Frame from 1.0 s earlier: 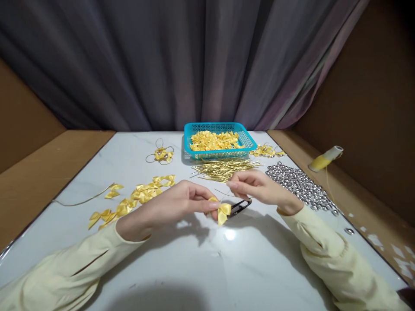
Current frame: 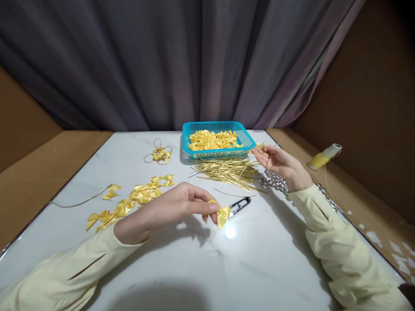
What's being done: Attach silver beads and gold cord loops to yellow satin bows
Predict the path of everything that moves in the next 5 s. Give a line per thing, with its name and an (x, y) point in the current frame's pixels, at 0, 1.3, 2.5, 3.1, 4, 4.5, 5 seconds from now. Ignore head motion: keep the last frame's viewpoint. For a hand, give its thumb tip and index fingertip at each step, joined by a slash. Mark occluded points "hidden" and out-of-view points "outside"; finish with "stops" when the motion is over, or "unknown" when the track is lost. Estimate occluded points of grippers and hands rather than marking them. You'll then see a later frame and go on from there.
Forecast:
yellow satin bow: (220, 213) (227, 217) (271, 194) (268, 192) (271, 188) stops
needle with yellow thread: (252, 149) (257, 147) (273, 178) (268, 176) (267, 176) stops
left hand: (224, 208)/(220, 224) (230, 215)/(226, 229) (273, 193)/(272, 198) (269, 190)/(269, 195) (278, 187)/(273, 193) (277, 188)/(276, 196) (275, 188)/(273, 194)
right hand: (263, 150)/(263, 148) (263, 147)/(259, 150) (274, 178)/(279, 189) (269, 176)/(270, 185) (270, 176)/(273, 183) (272, 176)/(273, 184) (270, 179)/(272, 187)

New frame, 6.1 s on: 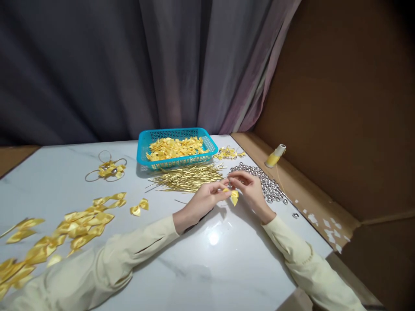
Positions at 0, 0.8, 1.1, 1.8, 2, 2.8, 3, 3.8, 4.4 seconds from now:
yellow satin bow: (231, 194) (225, 193) (221, 190) (221, 189) (214, 174) (186, 147) (174, 139) (207, 186) (207, 173)
needle with yellow thread: (228, 178) (222, 180) (220, 181) (221, 172) (230, 151) (267, 33) (263, 62) hidden hidden
left hand: (236, 193)/(235, 198) (229, 191)/(228, 195) (225, 187)/(225, 190) (224, 185)/(223, 191) (215, 172)/(214, 181) (181, 145)/(190, 146) (172, 142)/(177, 138) (204, 180)/(212, 188) (201, 173)/(209, 189)
right hand: (232, 180)/(231, 177) (227, 186)/(223, 182) (225, 190)/(220, 185) (229, 180)/(222, 171) (242, 162)/(234, 150) (285, 88)/(273, 41) (276, 95)/(264, 64) unknown

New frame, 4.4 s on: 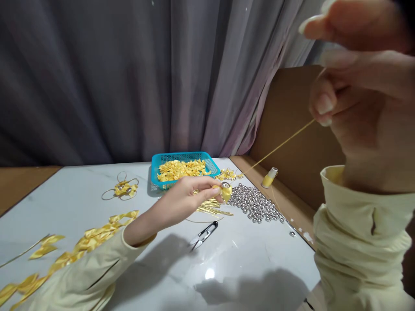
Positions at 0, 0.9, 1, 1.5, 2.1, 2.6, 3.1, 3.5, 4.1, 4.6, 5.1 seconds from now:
yellow satin bow: (224, 190) (220, 176) (221, 178) (230, 193) (238, 212) (240, 216) (239, 212) (219, 210) (206, 218) (207, 222) (208, 223)
needle with yellow thread: hidden hidden hidden (326, 28) (280, 72) (286, 92) (302, 113) (284, 143) (218, 212) (214, 218) (215, 217)
silver bead: (225, 186) hidden hidden hidden hidden hidden hidden (215, 224) hidden hidden hidden
left hand: (220, 190)/(224, 202) (213, 183)/(220, 177) (217, 184)/(222, 182) (228, 194)/(232, 197) (240, 216)/(240, 212) (238, 218)/(241, 217) (238, 216)/(237, 210) (218, 217)/(217, 210) (207, 224)/(202, 224) (207, 227)/(203, 230) (206, 227)/(204, 229)

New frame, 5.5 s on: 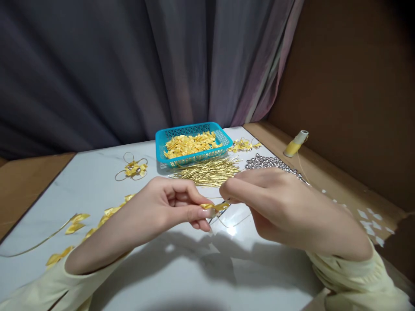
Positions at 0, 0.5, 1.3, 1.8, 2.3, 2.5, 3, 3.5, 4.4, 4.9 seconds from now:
yellow satin bow: (215, 207) (215, 205) (220, 206) (215, 196) (214, 192) (213, 190) (212, 192) (213, 195) (208, 190) (209, 197)
needle with yellow thread: (224, 201) (221, 203) (224, 203) (222, 192) (221, 189) (220, 188) (221, 190) (221, 192) (219, 188) (217, 192)
silver bead: hidden hidden hidden (214, 203) (214, 199) (212, 199) (211, 203) (211, 206) (207, 202) (208, 211)
left hand: (212, 213)/(209, 216) (215, 210)/(213, 214) (217, 208)/(215, 212) (215, 202)/(213, 198) (215, 197)/(215, 194) (214, 194)/(216, 198) (213, 193)/(215, 203) (214, 194)/(215, 208) (210, 189)/(211, 205) (212, 194)/(214, 208)
right hand: (266, 203)/(242, 215) (242, 198)/(236, 216) (239, 199)/(234, 210) (251, 194)/(237, 208) (261, 197)/(237, 203) (259, 197)/(238, 204) (257, 195)/(240, 201) (256, 196)/(239, 201) (246, 185)/(227, 189) (244, 187)/(227, 196)

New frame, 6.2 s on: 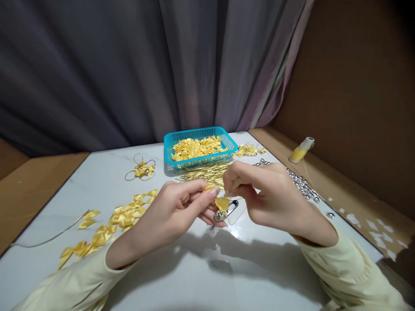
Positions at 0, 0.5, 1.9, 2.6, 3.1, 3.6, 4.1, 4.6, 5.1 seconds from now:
yellow satin bow: (219, 198) (219, 202) (212, 201) (212, 201) (212, 201) (209, 199) (196, 175) (195, 166) (195, 169)
needle with yellow thread: (226, 194) (224, 198) (219, 183) (218, 184) (216, 187) (208, 191) (228, 177) (200, 229) (205, 167)
silver bead: (219, 216) (220, 220) hidden (220, 237) (205, 234) (191, 231) (220, 210) (213, 211) (205, 213)
left hand: (222, 194)/(216, 211) (222, 197)/(221, 214) (212, 197)/(211, 219) (210, 196)/(212, 218) (208, 199)/(213, 219) (206, 194)/(210, 211) (192, 177)/(197, 185) (190, 166)/(195, 175) (193, 166)/(197, 179)
right hand: (249, 193)/(235, 198) (250, 195)/(236, 202) (217, 184)/(232, 198) (216, 189)/(233, 200) (215, 192)/(231, 207) (205, 198)/(227, 211) (232, 183)/(245, 198) (215, 226)/(192, 231) (213, 176)/(215, 168)

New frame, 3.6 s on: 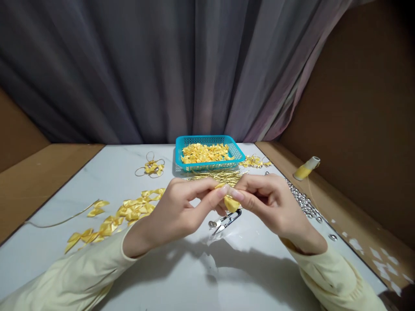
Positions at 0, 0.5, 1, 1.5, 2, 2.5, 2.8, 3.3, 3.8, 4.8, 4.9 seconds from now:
yellow satin bow: (229, 198) (217, 175) (217, 167) (219, 170) (222, 172) (226, 175) (228, 177) (227, 178) (227, 179) (223, 174) (222, 174)
needle with yellow thread: (229, 191) (251, 179) (235, 216) (231, 169) (231, 164) (226, 171) (230, 173) (231, 174) (230, 173) (227, 166) (234, 163)
silver bead: (212, 225) (237, 210) (232, 210) (225, 209) (226, 212) (236, 212) (243, 212) (239, 209) (243, 206) (238, 207) (237, 207)
left hand: (227, 193)/(229, 209) (215, 177)/(217, 185) (214, 167)/(216, 175) (219, 167)/(219, 179) (222, 172)/(225, 185) (223, 177)/(234, 181) (225, 178)/(232, 183) (230, 178)/(239, 185) (228, 177)/(237, 180) (219, 173)/(218, 189) (220, 173)/(220, 184)
right hand: (228, 196)/(244, 211) (256, 185)/(265, 200) (246, 216)/(229, 218) (240, 177)/(238, 171) (239, 178)/(228, 171) (233, 191)/(227, 175) (240, 193)/(232, 181) (239, 178)/(239, 185) (237, 181)/(236, 186) (235, 189)/(227, 166) (243, 185)/(241, 162)

